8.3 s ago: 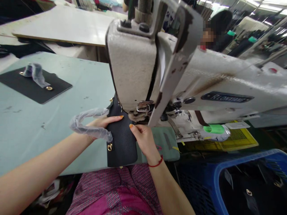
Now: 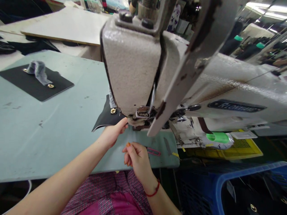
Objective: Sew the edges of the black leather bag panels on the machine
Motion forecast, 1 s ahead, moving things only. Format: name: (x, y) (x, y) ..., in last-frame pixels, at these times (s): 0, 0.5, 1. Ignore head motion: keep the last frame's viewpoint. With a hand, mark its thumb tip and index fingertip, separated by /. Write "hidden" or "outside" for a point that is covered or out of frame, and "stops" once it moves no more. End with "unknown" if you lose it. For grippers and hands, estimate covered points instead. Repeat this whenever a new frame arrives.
black leather bag panel with plastic-wrapped handle: (112, 111) (108, 117) (102, 135)
left hand: (129, 120)/(123, 127) (127, 120)/(126, 128) (129, 128)/(133, 125)
right hand: (128, 143)/(123, 154) (129, 148)/(125, 159) (146, 140)/(141, 144)

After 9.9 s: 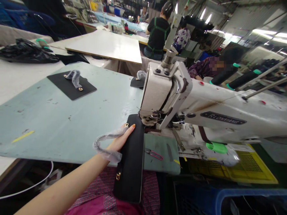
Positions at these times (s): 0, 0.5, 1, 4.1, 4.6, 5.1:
black leather bag panel with plastic-wrapped handle: (131, 158) (101, 163) (105, 183) hidden (110, 180) (103, 165)
left hand: (134, 127)/(138, 127) (108, 132)/(110, 129) (109, 156)/(107, 136) unknown

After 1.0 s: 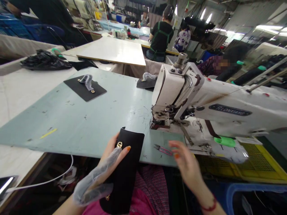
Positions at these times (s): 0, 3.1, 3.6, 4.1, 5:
black leather bag panel with plastic-wrapped handle: (124, 171) hidden (128, 169) (119, 158) (113, 157)
right hand: (179, 149)/(175, 143) (155, 158)/(151, 155) (142, 162)/(136, 160) (137, 154)/(135, 147) (133, 151)/(136, 152)

